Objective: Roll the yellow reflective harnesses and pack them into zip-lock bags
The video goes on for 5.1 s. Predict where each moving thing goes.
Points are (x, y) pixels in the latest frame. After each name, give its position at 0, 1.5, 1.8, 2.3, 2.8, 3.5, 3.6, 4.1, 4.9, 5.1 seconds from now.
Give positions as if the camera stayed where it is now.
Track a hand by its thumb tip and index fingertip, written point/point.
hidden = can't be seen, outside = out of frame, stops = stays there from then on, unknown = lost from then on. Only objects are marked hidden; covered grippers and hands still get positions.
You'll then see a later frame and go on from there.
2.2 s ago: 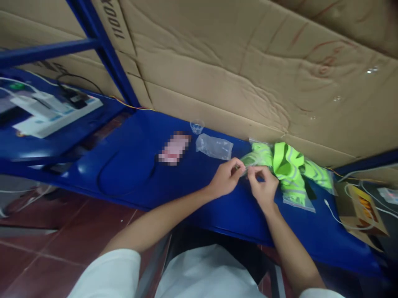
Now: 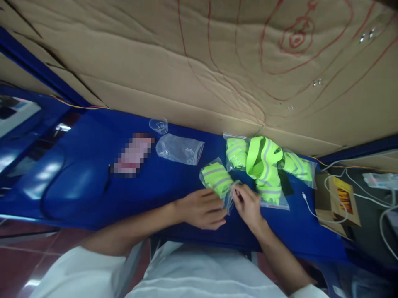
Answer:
yellow reflective harness: (216, 178) (215, 191) (217, 187) (218, 186) (218, 187) (217, 188) (215, 189) (220, 190) (257, 179) (251, 182)
clear zip-lock bag: (219, 183) (223, 198) (223, 196) (224, 196) (223, 197) (224, 193) (222, 193) (224, 190) (196, 152) (180, 124)
left hand: (224, 220)/(224, 212) (215, 201)/(219, 179) (215, 197)/(218, 179) (214, 196)/(217, 179) (214, 199)/(218, 178) (217, 200)/(216, 175) (217, 200)/(214, 174) (215, 194)/(214, 176) (182, 152)/(182, 143) (168, 140)/(163, 124)
right hand: (233, 191)/(230, 189) (228, 201)/(226, 192) (229, 202)/(226, 193) (227, 201)/(226, 193) (226, 202)/(225, 193) (227, 202)/(228, 184) (225, 204)/(227, 180) (227, 197)/(223, 194) (271, 190)/(268, 189) (271, 172)/(270, 180)

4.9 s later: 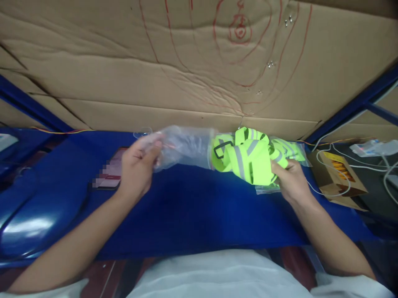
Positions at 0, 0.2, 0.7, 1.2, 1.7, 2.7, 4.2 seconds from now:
yellow reflective harness: (248, 157) (243, 163) (200, 165) stops
yellow reflective harness: (224, 146) (223, 146) (223, 146) (244, 120) (234, 115) (215, 143) (233, 93)
clear zip-lock bag: (182, 147) (161, 122) (190, 136) stops
clear zip-lock bag: (223, 145) (222, 145) (222, 145) (246, 120) (234, 114) (216, 138) (238, 69)
left hand: (162, 140)/(163, 134) (147, 130)/(143, 120) (206, 181)/(215, 178) (228, 103)/(232, 96) (220, 118)/(215, 114) (216, 136)/(215, 134) (233, 103)/(234, 41)
right hand: (262, 162)/(262, 167) (257, 144)/(261, 158) (234, 165)/(227, 150) (263, 120)/(252, 127) (246, 118)/(247, 117) (211, 130)/(220, 137) (272, 44)/(265, 68)

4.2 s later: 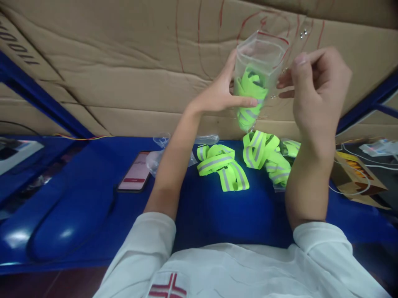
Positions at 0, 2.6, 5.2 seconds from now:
yellow reflective harness: (251, 98) (282, 81) (240, 143)
yellow reflective harness: (280, 172) (280, 172) (256, 99)
clear zip-lock bag: (257, 76) (216, 85) (217, 143)
clear zip-lock bag: (279, 180) (279, 180) (258, 97)
left hand: (257, 105)/(259, 53) (226, 104)/(211, 56) unknown
right hand: (300, 54)/(291, 74) (299, 71)/(302, 52) (263, 99)/(268, 108)

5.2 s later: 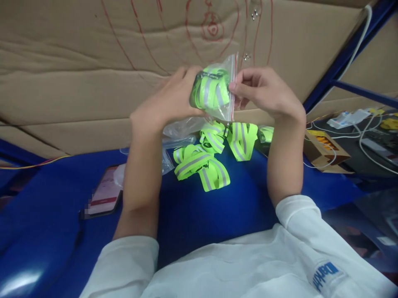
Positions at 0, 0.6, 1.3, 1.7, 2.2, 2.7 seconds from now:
yellow reflective harness: (211, 89) (223, 124) (223, 141) (217, 116) (223, 129) (215, 131)
clear zip-lock bag: (216, 88) (223, 117) (223, 138) (216, 109) (224, 126) (217, 127)
right hand: (225, 88)/(234, 98) (226, 102)/(229, 110) (217, 120)/(223, 126) (238, 104)/(244, 109) (227, 115)/(233, 117) (227, 126)/(221, 118)

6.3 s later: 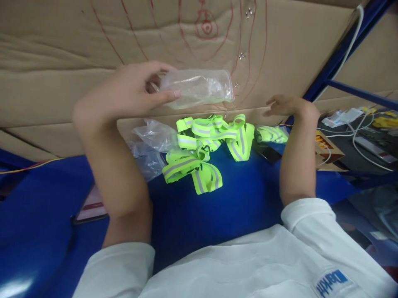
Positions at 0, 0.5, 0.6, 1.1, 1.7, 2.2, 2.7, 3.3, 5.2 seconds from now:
yellow reflective harness: (271, 134) (265, 131) (269, 124) (246, 79) (217, 86) (217, 77) (238, 89) (226, 123) (224, 85)
clear zip-lock bag: (198, 89) (208, 105) (210, 107) (235, 170) stops
clear zip-lock bag: (272, 135) (266, 132) (272, 124) (244, 79) (216, 86) (220, 71) (243, 90) (225, 116) (232, 87)
left hand: (181, 94)/(179, 75) (197, 106)/(198, 87) (201, 109)/(204, 91) (221, 127)/(218, 82) (208, 98)/(190, 93) (222, 108)/(217, 36) (225, 117)/(223, 116) (244, 101)/(218, 101) unknown
right hand: (263, 115)/(266, 106) (265, 131)/(267, 128) (268, 128)/(270, 122) (247, 95)/(243, 81) (221, 107)/(221, 85) (225, 67)/(220, 74) (238, 56)/(230, 91) (214, 60)/(227, 99) (217, 83)/(214, 79)

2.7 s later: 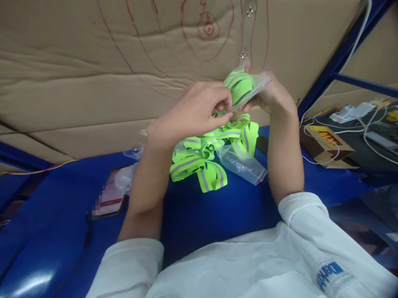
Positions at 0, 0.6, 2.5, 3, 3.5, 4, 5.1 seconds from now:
yellow reflective harness: (240, 88) (229, 121) (227, 85) (258, 60) (238, 141) stops
clear zip-lock bag: (163, 137) (163, 137) (163, 137) (163, 137) (163, 137) (155, 138) (144, 48)
clear zip-lock bag: (245, 89) (230, 116) (236, 87) (198, 71) (165, 58) (116, 91) hidden
left hand: (228, 116)/(227, 115) (247, 99)/(221, 100) unknown
right hand: (239, 55)/(232, 90) (216, 61)/(230, 99) (219, 83)/(216, 79) (261, 62)/(253, 50) unknown

